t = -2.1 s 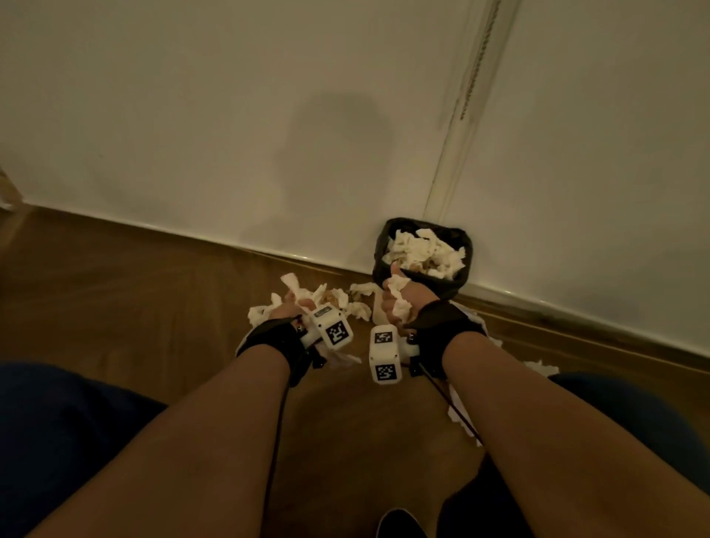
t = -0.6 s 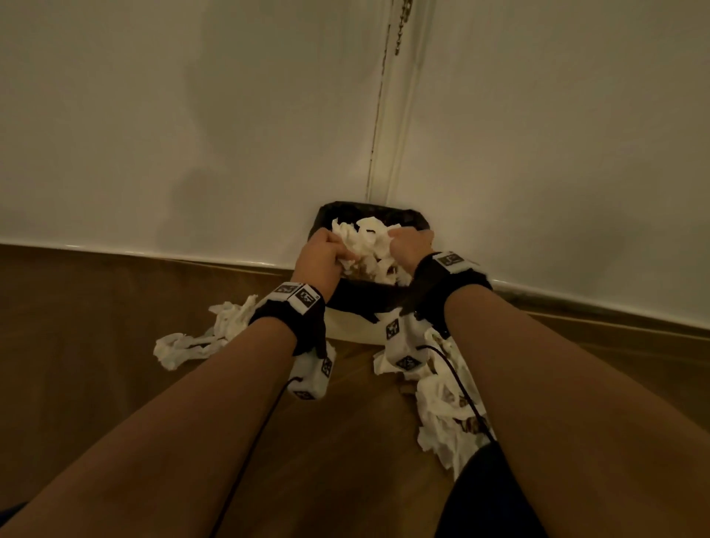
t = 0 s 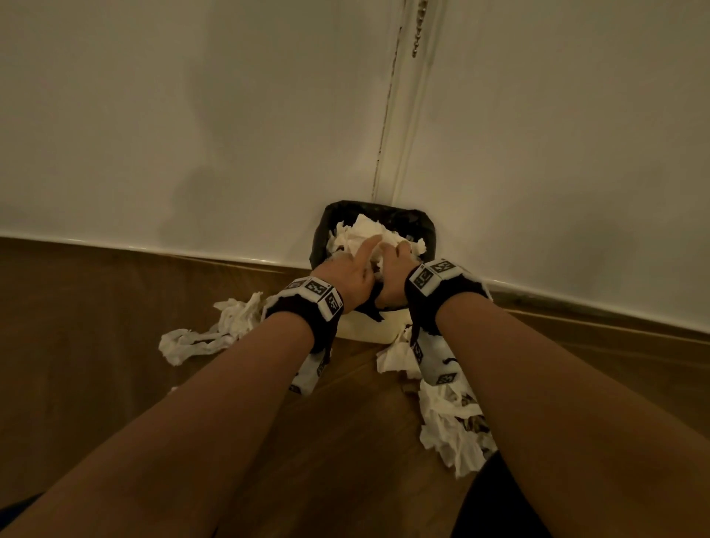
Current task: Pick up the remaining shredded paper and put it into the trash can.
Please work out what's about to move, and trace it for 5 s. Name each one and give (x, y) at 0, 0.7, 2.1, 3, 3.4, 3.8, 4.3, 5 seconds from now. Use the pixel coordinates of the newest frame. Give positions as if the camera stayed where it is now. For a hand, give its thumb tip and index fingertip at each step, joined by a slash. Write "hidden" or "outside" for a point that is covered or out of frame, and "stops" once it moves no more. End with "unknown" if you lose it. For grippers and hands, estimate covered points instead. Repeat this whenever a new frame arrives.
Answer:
small white paper scrap: hidden hidden (201, 403) (181, 431) (252, 295) (342, 231) (324, 263) hidden
small brown paper scrap: hidden hidden (221, 365) (268, 294) (296, 253) hidden hidden (424, 277)
left hand: (373, 265)/(375, 234) (371, 275)/(367, 274) (215, 428)/(214, 403) (172, 429)/(180, 433) (251, 294)/(251, 291) (347, 251)/(359, 230) (378, 273)/(379, 268) (222, 319)/(230, 300)
right hand: (372, 300)/(380, 253) (372, 294)/(379, 285) (222, 354)/(223, 337) (233, 387)/(241, 373) (287, 265)/(290, 261) (422, 255)/(424, 251) (417, 269)/(412, 270) (255, 258)/(251, 259)

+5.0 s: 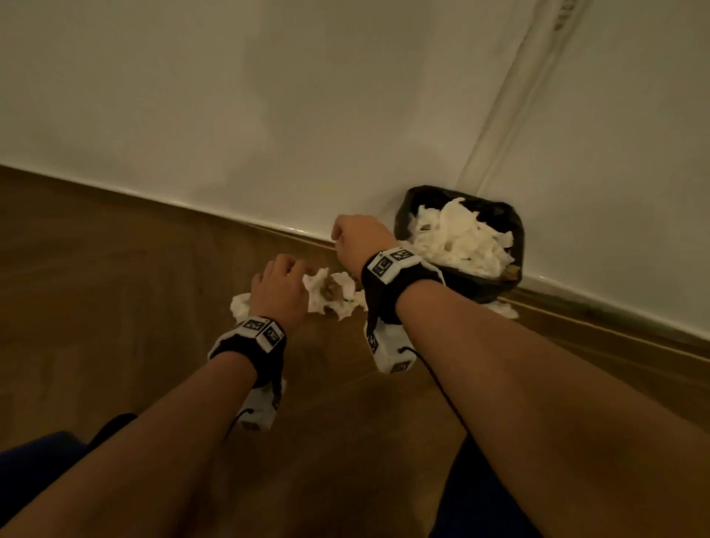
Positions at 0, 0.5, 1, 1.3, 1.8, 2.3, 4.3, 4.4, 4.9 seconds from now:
long white paper strip: (241, 306) (241, 306) (259, 326) (266, 318) (277, 309) (260, 318) (418, 241) (429, 238) (455, 240)
crumpled brown paper: (332, 291) (332, 291) (332, 291) (332, 291) (332, 291) (332, 291) (521, 250) hidden hidden
left hand: (299, 287)/(307, 271) (273, 333)/(275, 313) (247, 328)/(241, 325) (236, 326)/(240, 328) (271, 297)/(285, 290) (273, 308)/(284, 308) (395, 229)/(395, 216) (409, 228)/(412, 221) (437, 251)/(439, 247)
right hand: (343, 232)/(336, 232) (269, 318)/(271, 283) (291, 320)/(292, 319) (297, 320)/(300, 310) (304, 302)/(298, 294) (298, 324)/(290, 317) (535, 250)/(526, 248) (531, 258)/(524, 259) (499, 260)/(501, 275)

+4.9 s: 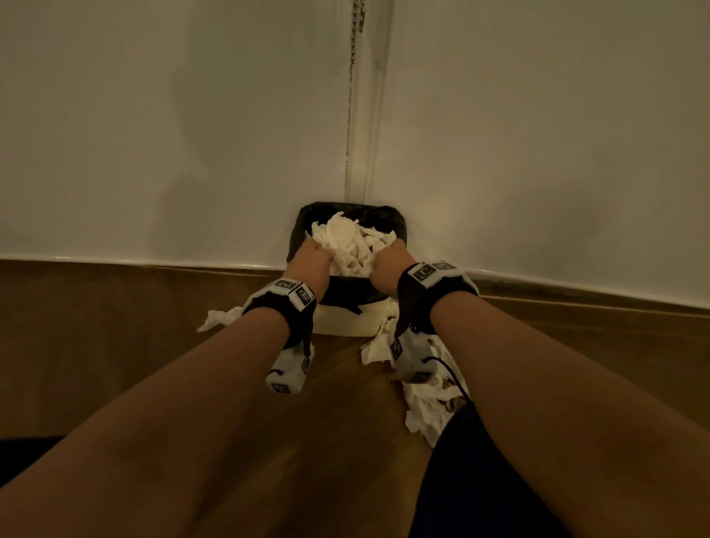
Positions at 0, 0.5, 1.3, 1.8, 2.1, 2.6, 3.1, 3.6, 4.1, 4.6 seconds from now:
twisted white paper piece: (222, 318) (222, 318) (222, 318) (222, 318) (222, 318) (238, 321) (221, 333) (197, 346) (212, 323) hidden
white and brown paper clump: (280, 318) (280, 318) (280, 318) (280, 318) (280, 318) (280, 318) (280, 318) (260, 321) (264, 350) (294, 283)
left hand: (325, 263)/(330, 258) (353, 297)/(340, 275) (344, 293)/(345, 268) (227, 302)/(228, 288) (246, 329)/(239, 315) (270, 339)/(261, 328) (229, 348)/(226, 342) (212, 337)/(202, 362) (211, 327)/(214, 321) (261, 237)/(262, 279)
right hand: (375, 260)/(383, 273) (361, 277)/(364, 280) (340, 287)/(358, 287) (272, 274)/(274, 278) (264, 334)/(272, 321) (293, 328)/(297, 338) (280, 317)/(287, 318) (268, 326)/(270, 310) (265, 350)/(270, 350) (292, 298)/(296, 285)

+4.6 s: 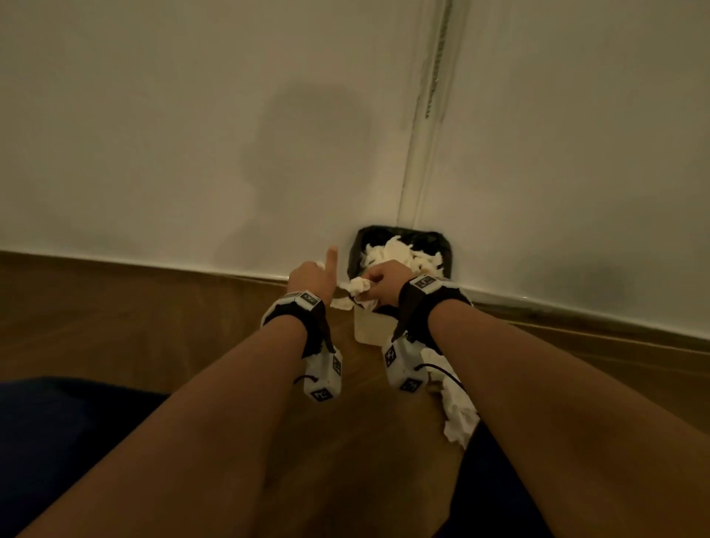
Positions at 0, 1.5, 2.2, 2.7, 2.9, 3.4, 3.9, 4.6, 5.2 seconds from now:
white and brown paper clump: (358, 286) (401, 276) (386, 269) (386, 269) (386, 269) (386, 269) (386, 269) (386, 269) hidden
short white paper scrap: (342, 303) (342, 303) (342, 303) (342, 303) (342, 303) (350, 302) (346, 310) (340, 270) (384, 240)
wide white paper piece: hidden hidden (416, 363) (416, 363) (417, 362) (419, 360) (389, 364) (439, 329) (437, 299)
left hand: (335, 248)/(329, 283) (387, 272)/(389, 272) (363, 271)/(378, 246) (319, 315)/(325, 309) (339, 320)/(340, 312) (354, 319)/(356, 306) (344, 312)/(341, 305) (351, 280)/(339, 276) (375, 253)/(383, 239)
right hand: (355, 298)/(357, 289) (400, 276)/(407, 262) (417, 284)/(414, 272) (412, 346)/(427, 343) (385, 356)/(407, 346) (387, 366)/(400, 360) (382, 355)/(392, 359) (430, 330)/(426, 319) (479, 307)/(471, 281)

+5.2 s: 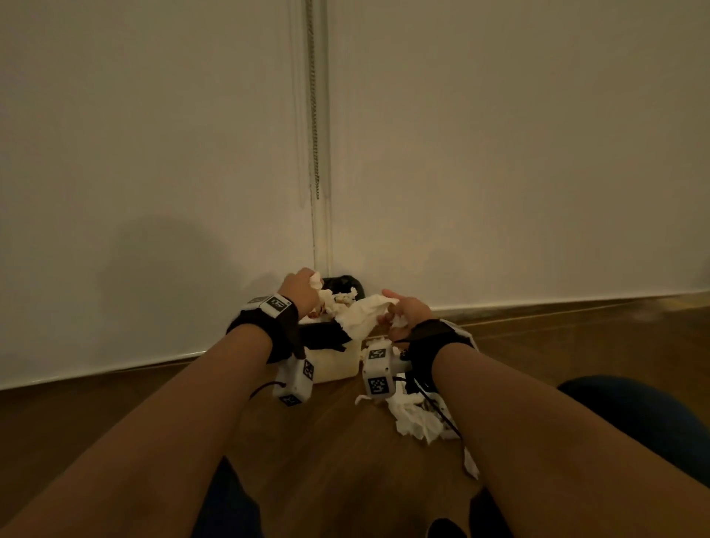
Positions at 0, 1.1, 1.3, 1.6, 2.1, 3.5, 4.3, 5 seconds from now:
wide white paper piece: (364, 315) (332, 303) (326, 300) hidden hidden hidden hidden hidden
small white paper shred: hidden hidden hidden hidden hidden (496, 447) (482, 460) (462, 435)
left hand: (313, 292)/(316, 281) (315, 305)/(315, 306) (321, 304)/(318, 302) (320, 317)/(319, 318) (329, 325)/(324, 310) (493, 444)/(498, 439) (473, 451)/(472, 447) (454, 433)/(465, 434)
right hand: (391, 309)/(382, 295) (329, 293)/(337, 287) (326, 304)/(332, 301) (327, 313)/(333, 311) (334, 331)/(334, 314) (549, 459)/(545, 460) (522, 466)/(524, 464) (510, 485)/(501, 480)

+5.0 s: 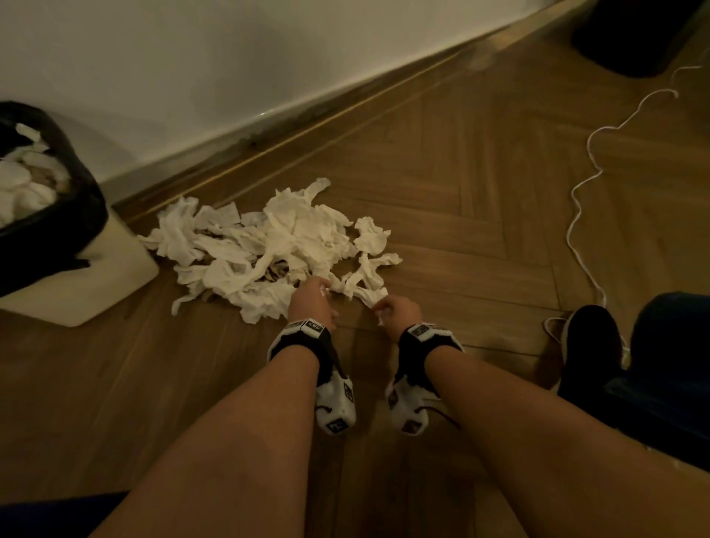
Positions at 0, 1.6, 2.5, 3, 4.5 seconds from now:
small white paper shred: (326, 291) outside outside hidden hidden
torn white paper strip: (372, 297) (94, 187) outside outside hidden
left hand: (316, 293)/(329, 287) outside outside outside (271, 273)/(281, 272)
right hand: (385, 316)/(376, 311) (157, 185)/(168, 176) outside outside/(17, 203) (370, 221)/(363, 222)

